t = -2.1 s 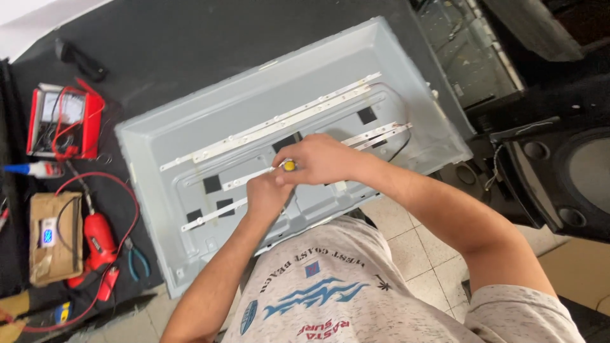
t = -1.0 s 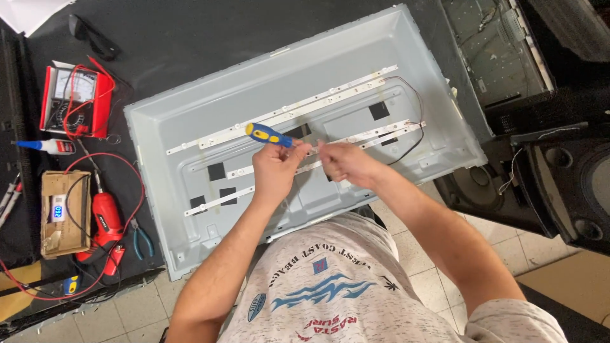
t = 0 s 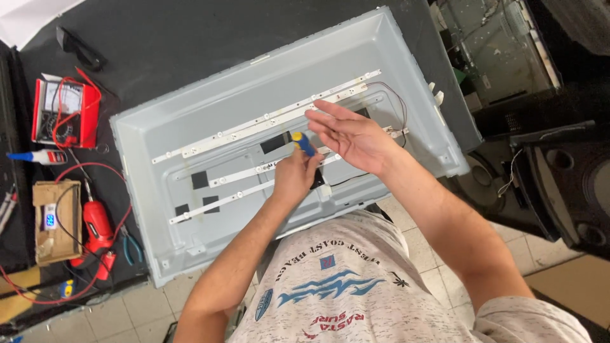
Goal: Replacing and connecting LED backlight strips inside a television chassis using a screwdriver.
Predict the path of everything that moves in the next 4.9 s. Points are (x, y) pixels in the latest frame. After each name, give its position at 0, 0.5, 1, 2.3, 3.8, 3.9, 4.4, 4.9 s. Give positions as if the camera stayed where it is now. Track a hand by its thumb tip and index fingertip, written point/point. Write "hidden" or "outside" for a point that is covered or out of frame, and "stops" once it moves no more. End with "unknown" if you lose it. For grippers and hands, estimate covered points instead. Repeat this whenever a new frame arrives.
blue and yellow screwdriver: (305, 145) (318, 154) (311, 153) (295, 140) (342, 144) (339, 144) (334, 140) (335, 138)
left hand: (324, 156)/(311, 157) (322, 162)/(313, 169) (319, 166)/(315, 172) (329, 145)/(320, 142) (348, 153)/(338, 157) (351, 154)/(339, 154) (343, 155)/(335, 163) (346, 151)/(341, 152)
right hand: (331, 124)/(318, 105) (298, 154)/(324, 157) (308, 162)/(296, 152) (341, 146)/(346, 162) (339, 152)/(334, 140) (336, 151)/(333, 139) (337, 149)/(332, 141) (353, 107)/(347, 107)

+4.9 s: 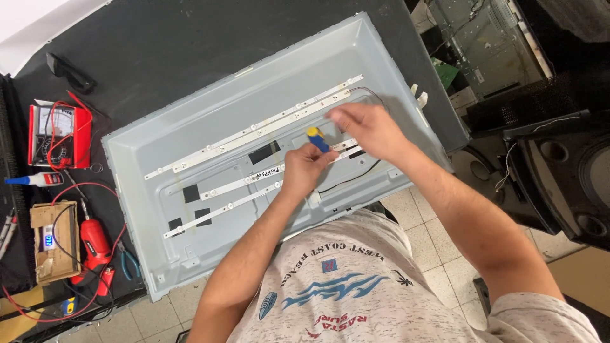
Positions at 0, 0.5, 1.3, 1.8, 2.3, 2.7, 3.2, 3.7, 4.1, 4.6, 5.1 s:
blue and yellow screwdriver: (320, 143) (323, 120) (370, 122) (376, 126) (379, 118) (380, 113) (290, 131) (204, 237) (194, 247) (86, 236) (128, 229)
left hand: (332, 156)/(328, 157) (352, 129)/(346, 122) (381, 133)/(366, 142) (378, 139)/(370, 138) (382, 136)/(372, 139) (383, 134)/(368, 140) (323, 124)/(315, 129) (233, 221)/(229, 223) (215, 232)/(201, 233) (99, 230)/(95, 234) (140, 233)/(125, 236)
right hand: (331, 113)/(327, 113) (385, 110)/(388, 131) (374, 112)/(394, 124) (373, 131)/(374, 121) (372, 129)/(370, 121) (372, 124)/(371, 112) (334, 121)/(346, 134) (233, 40)/(242, 33) (220, 23)/(214, 33) (186, 28)/(168, 8) (276, 193)/(274, 184)

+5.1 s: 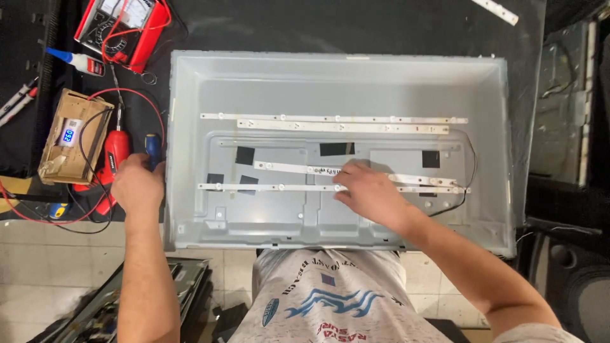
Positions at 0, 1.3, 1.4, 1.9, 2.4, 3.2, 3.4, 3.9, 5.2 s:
blue and yellow screwdriver: (152, 154) (148, 167) stops
thin metal blade tool: (115, 78) (115, 78) (115, 78) hidden hidden (41, 53) (92, 167) (179, 224) (203, 196)
left hand: (164, 164)/(146, 160) (115, 204)/(116, 201) (118, 208)/(119, 204) (79, 81)/(85, 85) (120, 72)/(119, 70) (60, 75)/(49, 67) (120, 152)/(112, 153) (181, 225)/(190, 215) (201, 209)/(201, 206)
right hand: (338, 196)/(337, 186) (287, 211)/(299, 186) (288, 214)/(299, 185) (291, 216)/(298, 190) (287, 216)/(294, 190) (288, 212)/(297, 188) (282, 208)/(289, 189) (214, 201)/(209, 184) (207, 200)/(203, 189)

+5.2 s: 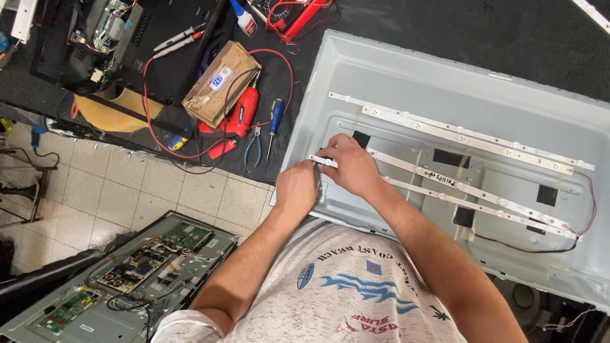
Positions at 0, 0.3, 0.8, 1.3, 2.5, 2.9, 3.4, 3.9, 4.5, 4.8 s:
thin metal blade tool: (314, 166) (319, 165) (329, 165) (335, 165) (344, 170) (355, 175) (370, 182) (385, 189) (386, 189) (398, 188)
long white LED strip: (440, 196) (442, 196) (443, 196) (445, 198) (449, 198) (446, 196) (445, 198) (448, 198) (451, 200) (454, 199)
left hand: (309, 177)/(309, 174) (309, 168)/(310, 169) (337, 177)/(335, 175) (358, 182)/(354, 182) (362, 188)/(355, 186) (378, 186)/(372, 188) (389, 197)/(389, 198) (381, 194)/(379, 193) (382, 195)/(374, 197) (403, 198)/(395, 200)
right hand: (322, 169)/(320, 158) (324, 168)/(320, 157) (327, 161)/(320, 160) (327, 166)/(324, 161) (329, 172)/(329, 163) (334, 171)/(329, 160) (332, 171)/(327, 159) (417, 187)/(418, 179) (418, 193)/(420, 187) (429, 199)/(429, 178)

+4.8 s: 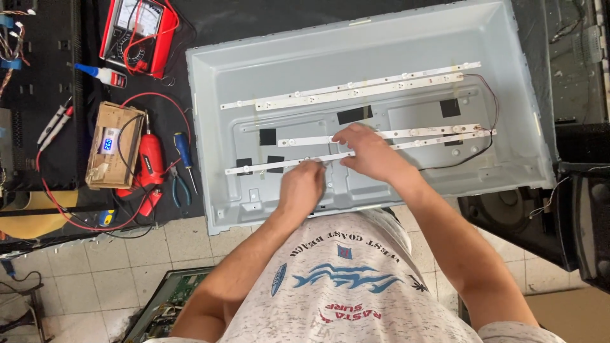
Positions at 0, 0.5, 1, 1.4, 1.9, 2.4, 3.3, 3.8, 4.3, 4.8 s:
thin metal blade tool: (320, 163) (325, 166) (327, 160) (326, 158) (325, 155) (328, 153) (341, 162) (348, 162) (367, 162) (384, 162)
left hand: (326, 170)/(321, 175) (320, 174)/(314, 179) (331, 166)/(325, 171) (329, 168)/(324, 171) (331, 167)/(324, 172) (336, 165)/(334, 169) (343, 168)/(338, 175) (351, 166)/(344, 174) (374, 161)/(372, 174) (392, 171)/(386, 173)
right hand: (344, 161)/(337, 143) (357, 164)/(353, 151) (354, 164)/(351, 150) (338, 168)/(335, 153) (316, 157)/(313, 155) (314, 162)/(313, 157) (313, 163)/(312, 158) (312, 163)/(313, 158) (313, 162)/(312, 156) (303, 163)/(304, 159)

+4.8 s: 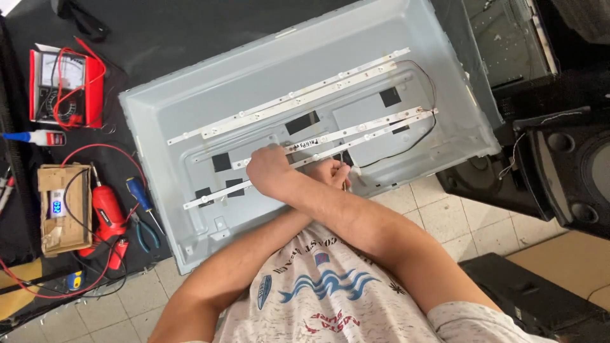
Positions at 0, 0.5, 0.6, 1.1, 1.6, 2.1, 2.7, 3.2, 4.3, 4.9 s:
left hand: (351, 167)/(348, 170) (345, 165)/(344, 176) (346, 168)/(345, 175) (342, 169)/(339, 173) (341, 163)/(337, 170) (345, 160)/(343, 174) (335, 163)/(331, 177) (297, 183)/(293, 195) (352, 162)/(342, 169) (348, 163)/(348, 169)

